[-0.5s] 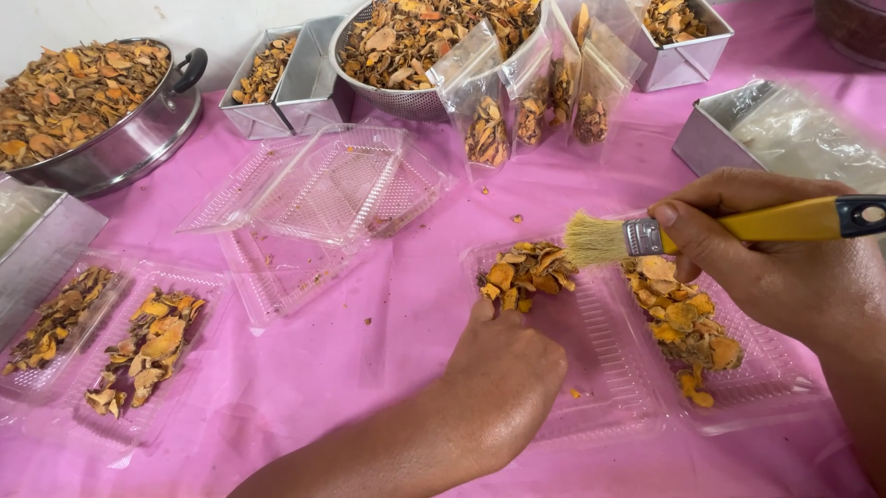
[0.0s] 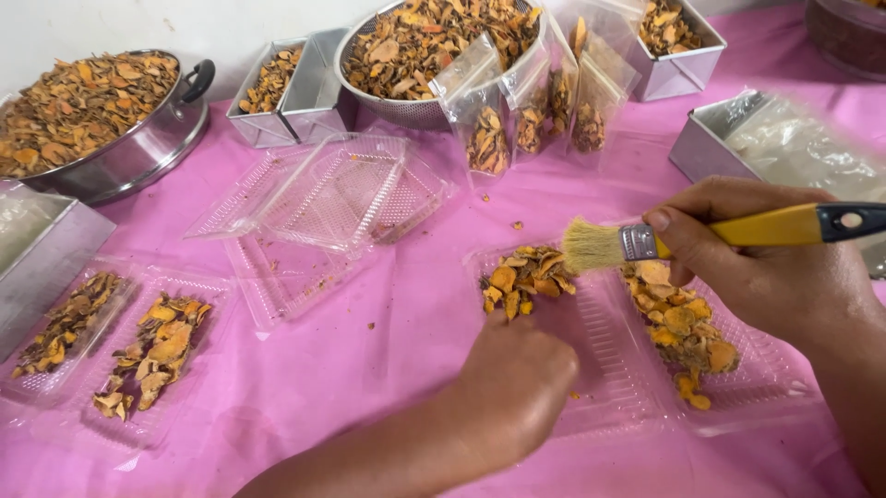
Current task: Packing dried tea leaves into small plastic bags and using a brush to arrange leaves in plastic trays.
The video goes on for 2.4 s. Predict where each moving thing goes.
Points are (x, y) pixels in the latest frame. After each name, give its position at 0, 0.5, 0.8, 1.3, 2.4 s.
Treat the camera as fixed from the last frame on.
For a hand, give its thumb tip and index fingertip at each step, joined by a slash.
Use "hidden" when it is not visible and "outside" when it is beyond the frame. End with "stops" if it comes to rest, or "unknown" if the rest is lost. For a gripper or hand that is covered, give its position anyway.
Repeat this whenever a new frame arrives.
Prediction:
yellow-handled brush: (727, 234) (707, 232) (721, 228) stops
left hand: (541, 382)/(540, 393) (530, 247)/(538, 249) (494, 270)/(519, 265) (568, 398)/(553, 405) (501, 260)/(530, 249)
right hand: (659, 213)/(655, 230) (638, 220)/(634, 239) (653, 213)/(649, 233) (652, 213)/(650, 231) (659, 207)/(650, 224)

